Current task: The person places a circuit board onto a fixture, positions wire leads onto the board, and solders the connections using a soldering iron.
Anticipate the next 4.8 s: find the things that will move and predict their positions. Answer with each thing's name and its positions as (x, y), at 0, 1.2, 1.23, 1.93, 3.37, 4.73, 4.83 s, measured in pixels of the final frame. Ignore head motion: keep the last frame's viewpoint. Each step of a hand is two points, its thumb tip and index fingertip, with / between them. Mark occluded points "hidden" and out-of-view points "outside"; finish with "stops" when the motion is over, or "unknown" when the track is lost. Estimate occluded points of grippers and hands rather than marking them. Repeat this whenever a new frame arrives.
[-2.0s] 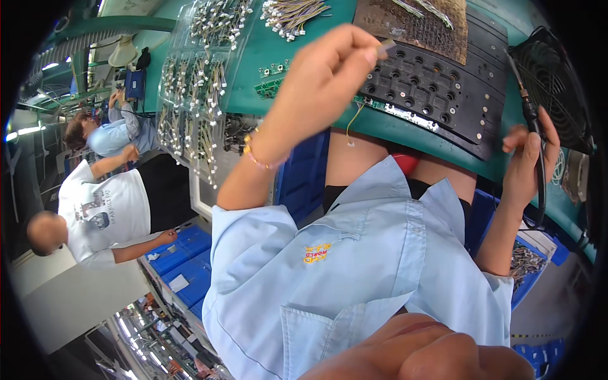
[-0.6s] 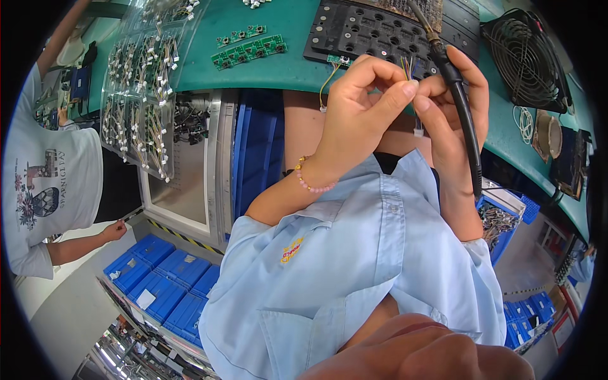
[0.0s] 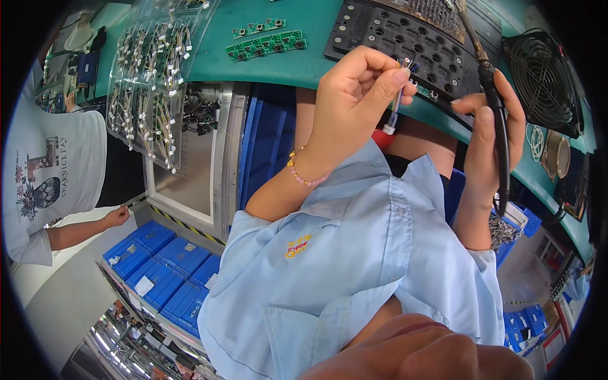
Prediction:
soldering iron: (490, 87) (504, 47) (503, 46) (445, 111) (445, 113) (452, 114) (457, 113)
wire lead with white connector: (397, 99) (341, 66) (340, 63) (367, 72) (375, 73) stops
left hand: (400, 74)/(401, 75) (339, 71)/(331, 72) (339, 70)/(332, 70) (361, 79)/(356, 77) (367, 80)/(362, 77) unknown
right hand: (482, 109)/(494, 73) (491, 41)/(494, 32) (494, 46)/(497, 37) (451, 127)/(465, 108) (446, 128)/(461, 109) (453, 127)/(468, 107) (457, 129)/(472, 108)

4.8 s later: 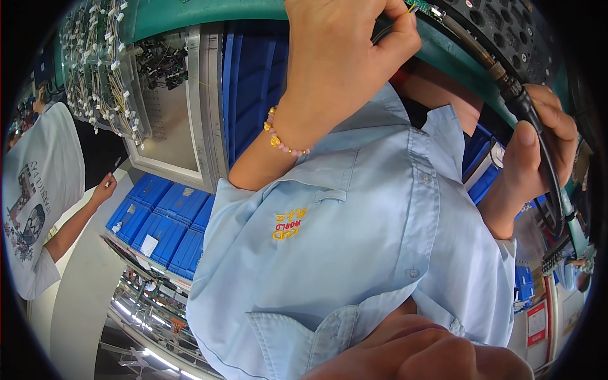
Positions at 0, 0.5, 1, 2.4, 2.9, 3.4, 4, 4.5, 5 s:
soldering iron: (519, 100) (520, 104) (508, 101) (517, 106) (504, 99) (513, 103) (502, 97) (555, 109) hidden
wire lead with white connector: (413, 9) (415, 7) (411, 11) (414, 13) (416, 13) (418, 12) (416, 12) (420, 7) (414, 21)
left hand: (395, 19)/(390, 13) (406, 14)/(397, 4) (398, 15)/(394, 11) (401, 20)/(398, 14) (400, 19)/(397, 15) (399, 17)/(397, 13) (402, 18)/(399, 14) (400, 16)/(401, 10) (398, 28)/(400, 29)
right hand: (515, 120)/(539, 103) (521, 124)/(541, 108) (509, 122)/(531, 106) (518, 133)/(537, 113) (500, 120)/(526, 106) (514, 129)/(535, 112) (499, 121)/(524, 105) (556, 134)/(571, 119) unknown

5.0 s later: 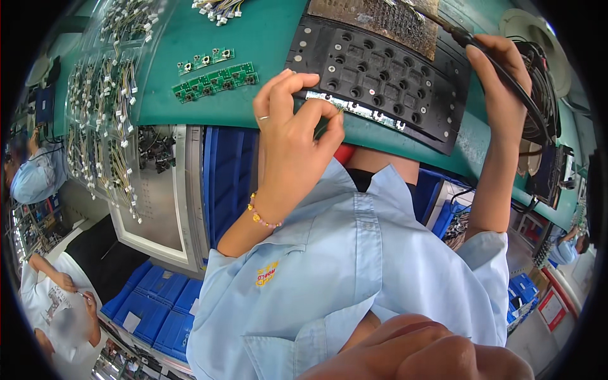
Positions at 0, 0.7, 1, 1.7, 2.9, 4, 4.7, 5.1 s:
soldering iron: (472, 44) (453, 26) (478, 42) (428, 153) (425, 147) (413, 147) (483, 123) (469, 109)
wire lead with white connector: (340, 111) (340, 110) (341, 110) (343, 105) (342, 107) (347, 106) (325, 131) (325, 131)
left hand: (330, 118)/(330, 120) (331, 118)/(329, 117) (334, 115)/(330, 113) (332, 113)/(328, 111) (331, 114)/(328, 110) (333, 114)/(332, 112) (270, 98)/(265, 96) (227, 63)/(220, 60)
right hand: (473, 51)/(476, 40) (453, 31)/(454, 24) (483, 52)/(486, 41) (435, 171)/(448, 147) (430, 164)/(445, 142) (416, 165)/(432, 143) (487, 144)/(490, 125) (473, 122)/(479, 113)

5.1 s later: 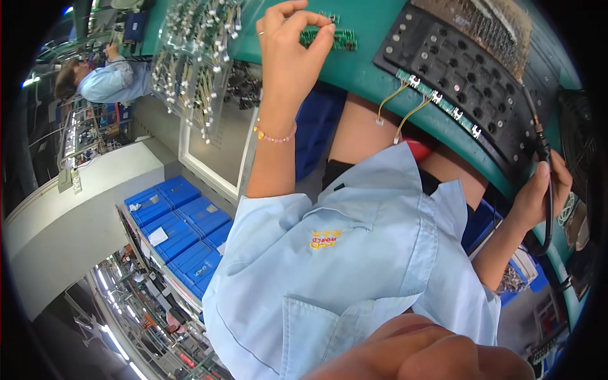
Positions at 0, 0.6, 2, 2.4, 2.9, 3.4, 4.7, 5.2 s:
soldering iron: (543, 150) (536, 146) (535, 151) (535, 150) (536, 152) (545, 147) (512, 150) (547, 148)
wire lead with white connector: hidden hidden (454, 22) (455, 23) (452, 16) (448, 8) (479, 146) (418, 110)
left hand: (333, 29)/(327, 24) outside (451, 11)/(436, 7) (452, 10)/(436, 5) (434, 5)/(418, 2) (441, 17)/(428, 17) (476, 147)/(473, 139) (411, 95)/(409, 89)
right hand: (543, 164)/(551, 158) (536, 158)/(543, 155) (533, 164)/(542, 157) (533, 164)/(542, 158) (534, 161)/(542, 155) (542, 159)/(547, 148) (478, 160)/(518, 125) (535, 164)/(552, 127)

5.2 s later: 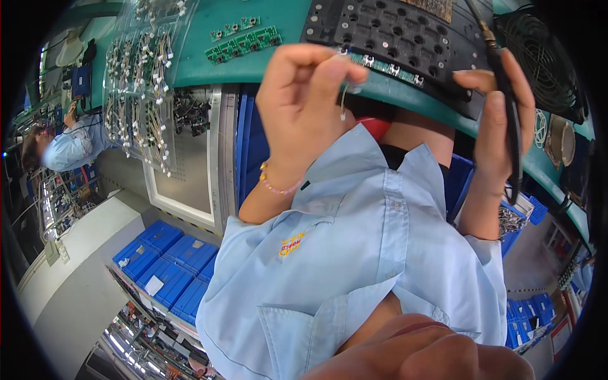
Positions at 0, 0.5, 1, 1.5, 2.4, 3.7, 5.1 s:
soldering iron: (500, 71) (474, 3) (491, 9) (473, 123) (448, 119) (454, 121) (455, 123)
wire lead with white connector: (351, 76) (314, 70) (323, 66) (373, 71) (375, 68) (380, 72) (382, 73)
left hand: (338, 63)/(336, 59) (313, 72)/(308, 73) (324, 73)/(315, 71) (369, 78)/(362, 76) (365, 78)/(362, 75) (373, 83)/(370, 80) (372, 78)/(367, 74)
right hand: (493, 91)/(499, 50) (467, 5)/outside (479, 11)/(482, 1) (476, 141)/(484, 118) (447, 132)/(461, 112) (456, 134)/(470, 113) (457, 135)/(471, 116)

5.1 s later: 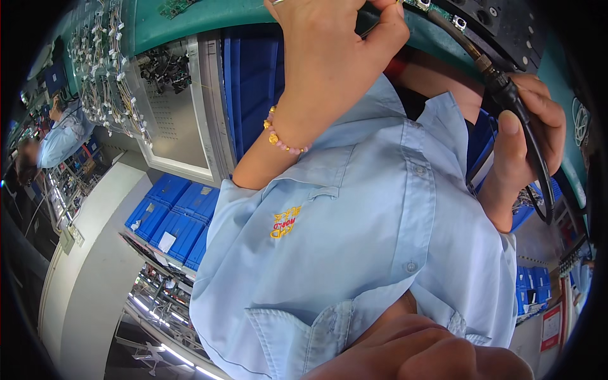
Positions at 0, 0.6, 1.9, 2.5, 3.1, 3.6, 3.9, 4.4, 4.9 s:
wire lead with white connector: (400, 3) (400, 4) hidden hidden hidden (404, 8) (403, 18) stops
left hand: (385, 9)/(378, 2) (379, 9)/(374, 4) (385, 9)/(379, 3) (384, 9)/(379, 5) (386, 13)/(381, 9) (389, 14)/(384, 10) (388, 28)/(386, 25) (394, 34)/(389, 27) (389, 32)/(387, 27)
right hand: (503, 108)/(524, 89) (490, 102)/(513, 81) (503, 108)/(525, 88) (500, 109)/(522, 88) (490, 105)/(513, 85) unknown

